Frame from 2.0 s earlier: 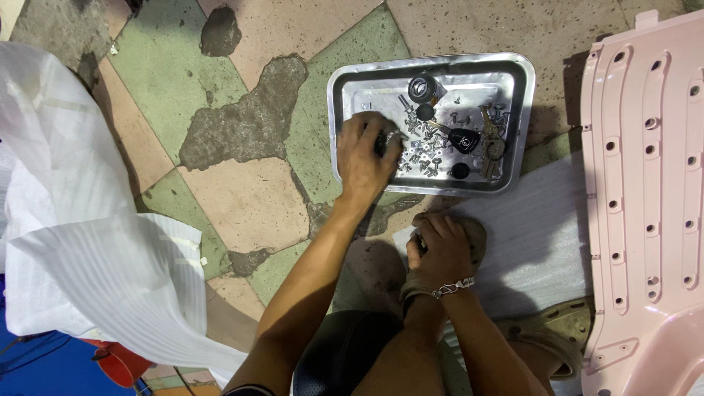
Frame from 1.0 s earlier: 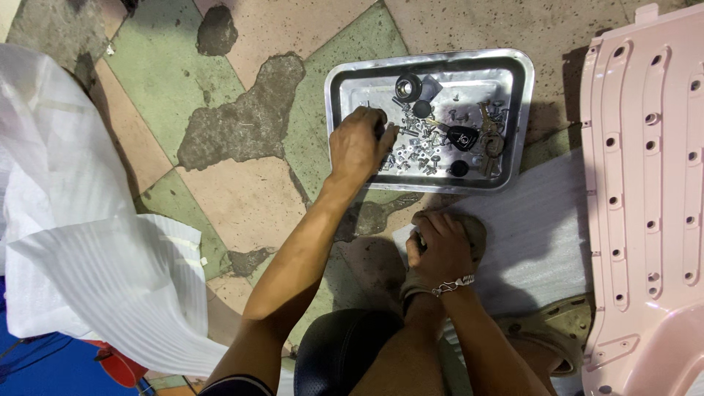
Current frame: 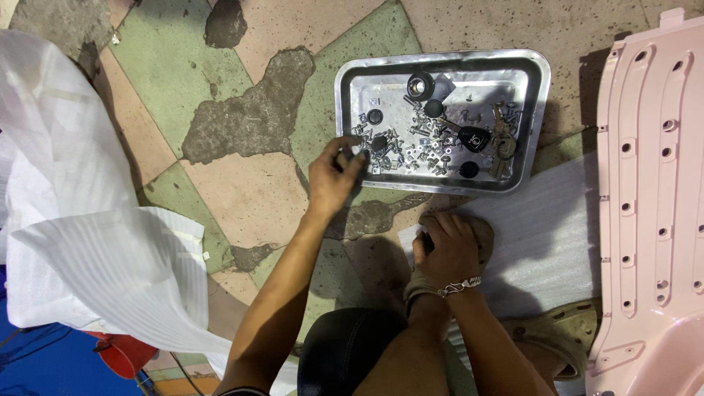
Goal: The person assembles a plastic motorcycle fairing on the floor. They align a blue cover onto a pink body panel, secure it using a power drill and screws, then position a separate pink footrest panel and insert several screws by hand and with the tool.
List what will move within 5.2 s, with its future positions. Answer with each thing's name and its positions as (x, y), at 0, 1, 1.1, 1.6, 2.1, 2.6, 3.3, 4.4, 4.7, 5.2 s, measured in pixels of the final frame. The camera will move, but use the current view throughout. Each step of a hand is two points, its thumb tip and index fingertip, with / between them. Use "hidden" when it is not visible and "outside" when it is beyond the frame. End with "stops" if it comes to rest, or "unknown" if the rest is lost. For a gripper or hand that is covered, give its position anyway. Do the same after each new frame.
round metal bearing ring: (419, 85) (357, 95) (375, 85) stops
round black cap: (433, 108) (433, 108) (435, 108) (435, 89) stops
left hand: (361, 155)/(358, 143) (416, 100)/(402, 86) (439, 108)/(419, 96) (388, 101)/(382, 111) (414, 152)/(417, 135) (369, 117)/(354, 100) (366, 161)/(369, 152) (398, 218)/(399, 209) (413, 242)/(422, 214) (468, 153)/(484, 128)
right hand: (420, 235)/(424, 219) (421, 237)/(424, 220) (421, 237)/(424, 220) (421, 236)/(425, 218) (420, 236)/(424, 219) (421, 236)/(424, 219) (427, 206)/(432, 190) (432, 194)/(398, 191) (436, 199)/(414, 200) (527, 211)/(506, 209)

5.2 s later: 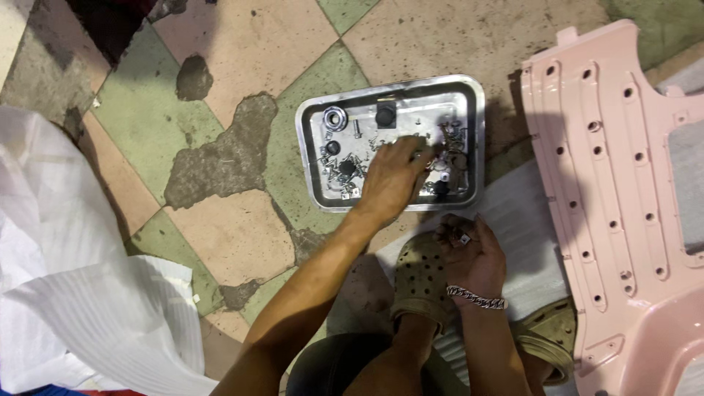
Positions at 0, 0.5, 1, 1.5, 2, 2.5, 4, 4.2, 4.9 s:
pink footrest panel: (632, 209) (632, 209) (632, 209) (632, 209) (632, 209) (632, 209) (632, 209) (628, 194) (626, 192)
bunch of keys with black fob: (445, 163) (351, 149) (324, 148) (336, 140) stops
left hand: (418, 170)/(429, 147) (348, 158)/(348, 144) (318, 136)/(310, 128) (408, 185)/(410, 170) (416, 187)/(412, 175) (403, 202)/(399, 201) outside outside outside
right hand: (481, 218)/(462, 219) (495, 225)/(472, 225) (491, 223)/(470, 223) (485, 224)/(464, 223) (486, 223)/(466, 221) (486, 219)/(466, 217) outside outside outside

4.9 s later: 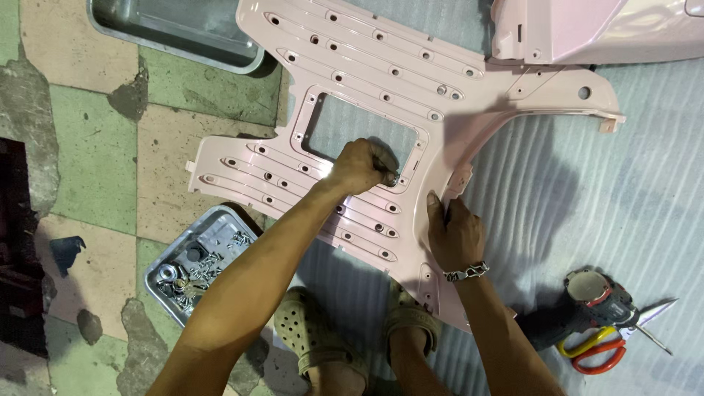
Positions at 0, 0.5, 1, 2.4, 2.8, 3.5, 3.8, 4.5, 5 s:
small metal clip nut: (395, 178) (396, 179) (397, 182) (403, 180) (403, 180) (406, 181) (406, 181) (405, 184) (398, 210)
left hand: (391, 182)/(394, 171) (393, 181)/(389, 171) (393, 181)/(380, 170) (395, 182)/(392, 178) (408, 198)/(391, 185) (412, 200)/(391, 186) (409, 202)/(389, 192) (394, 197)/(393, 174) (338, 216)/(347, 206)
right hand: (431, 198)/(444, 217) (430, 197)/(442, 216) (430, 198)/(439, 215) (430, 198)/(439, 214) (432, 196)/(438, 210) (431, 196)/(440, 217) (431, 197)/(439, 213) (431, 201)/(446, 225) (489, 216)/(477, 213)

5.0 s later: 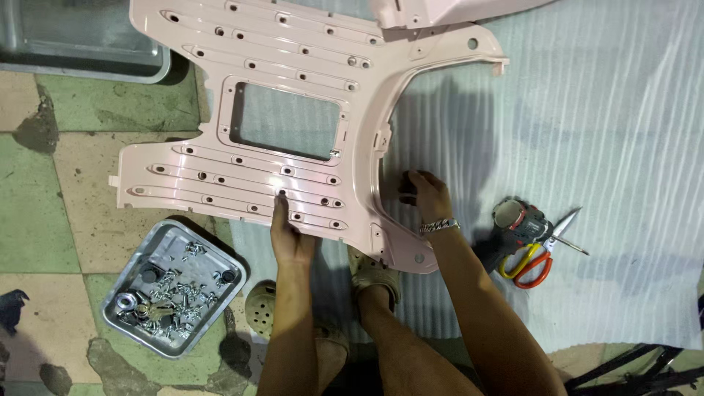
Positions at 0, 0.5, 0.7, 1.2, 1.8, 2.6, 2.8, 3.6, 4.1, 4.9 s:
pink footrest panel: (330, 126) (306, 159) (264, 161) (181, 212) (248, 219) (242, 222) (248, 232) (218, 184) (264, 167) (252, 190)
red and yellow scissors: (539, 253) (547, 256) (541, 265) outside outside outside outside (445, 326) (466, 284) (472, 250)
left hand: (282, 202)/(290, 191) (256, 240)/(250, 224) (222, 265)/(219, 243) (124, 323)/(94, 298) (178, 359)/(154, 336) (180, 367)/(156, 338) (177, 377)/(145, 347) (116, 292)/(111, 268) (165, 187)/(175, 207) (340, 231)/(364, 213)
right hand: (415, 171)/(407, 172) (533, 241)/(535, 251) (512, 261)/(532, 272) (531, 350)/(537, 330) (343, 387)/(349, 349) outside/(294, 372) outside/(289, 387) (439, 337)/(442, 316) (470, 304)/(468, 287) (470, 270)/(457, 270)

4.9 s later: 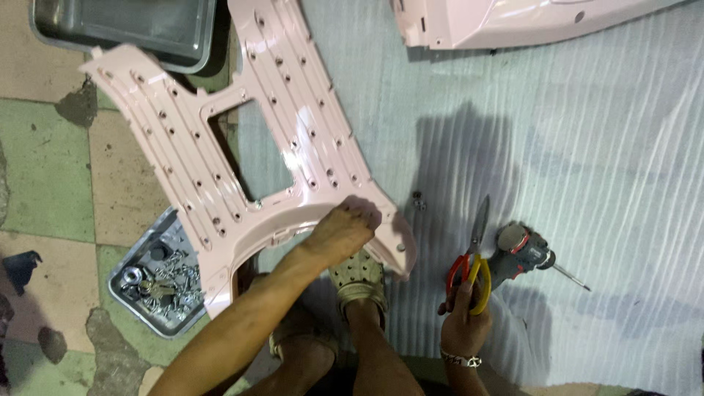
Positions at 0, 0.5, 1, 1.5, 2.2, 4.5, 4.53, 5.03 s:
pink footrest panel: (269, 181) (269, 181) (269, 181) (269, 181) (269, 181) (147, 116) (142, 120) (182, 158)
red and yellow scissors: (473, 262) (464, 250) (400, 207) (377, 208) (365, 194) (323, 240) stops
small metal clip nut: (418, 198) (416, 188) (273, 173) (282, 185) (282, 196) (222, 154) stops
left hand: (347, 229)/(372, 215) (411, 202)/(417, 191) (279, 176)/(281, 168) (282, 186)/(283, 182) (287, 201)/(286, 192) outside outside (219, 283)/(218, 272)
right hand: (469, 281)/(457, 281) (455, 277)/(448, 272) (386, 231)/(385, 236) (363, 231)/(370, 212) (355, 226)/(360, 198) (132, 123)/(159, 107) (122, 115)/(156, 98) (79, 103)/(85, 84)

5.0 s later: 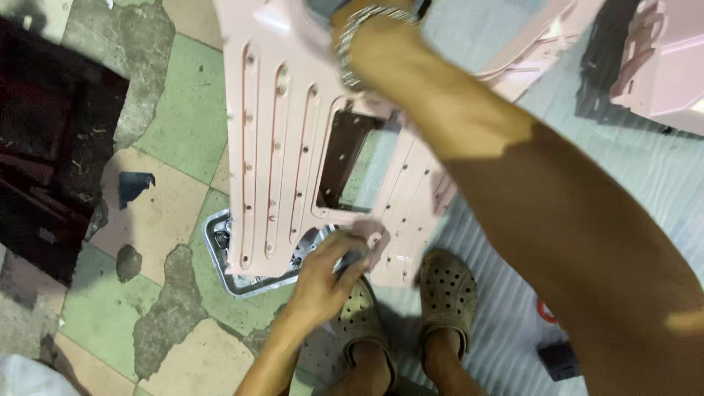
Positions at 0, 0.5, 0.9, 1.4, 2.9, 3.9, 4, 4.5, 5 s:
pink footrest panel: (368, 137) (360, 139) (396, 179) (398, 173) stops
small metal clip nut: hidden hidden (425, 256) (416, 238) (416, 245) hidden hidden hidden hidden
small metal clip nut: (539, 257) (539, 257) (539, 257) (539, 257) (542, 265) (380, 229) (380, 230) (379, 237) (379, 239)
left hand: (368, 265)/(368, 253) (393, 254)/(394, 244) (426, 265)/(426, 259) (413, 234)/(414, 227) (408, 251)/(404, 226) (380, 229)/(382, 225) (379, 232)/(384, 228) (370, 233)/(381, 237) (379, 253)/(387, 231)
right hand: (337, 63)/(346, 49) (334, 59)/(331, 42) (367, 125)/(368, 108) (414, 236)/(436, 197) (529, 261)/(547, 255) (390, 265)/(395, 235) (391, 263)/(396, 235) (393, 257)/(396, 234) (393, 255)/(398, 234)

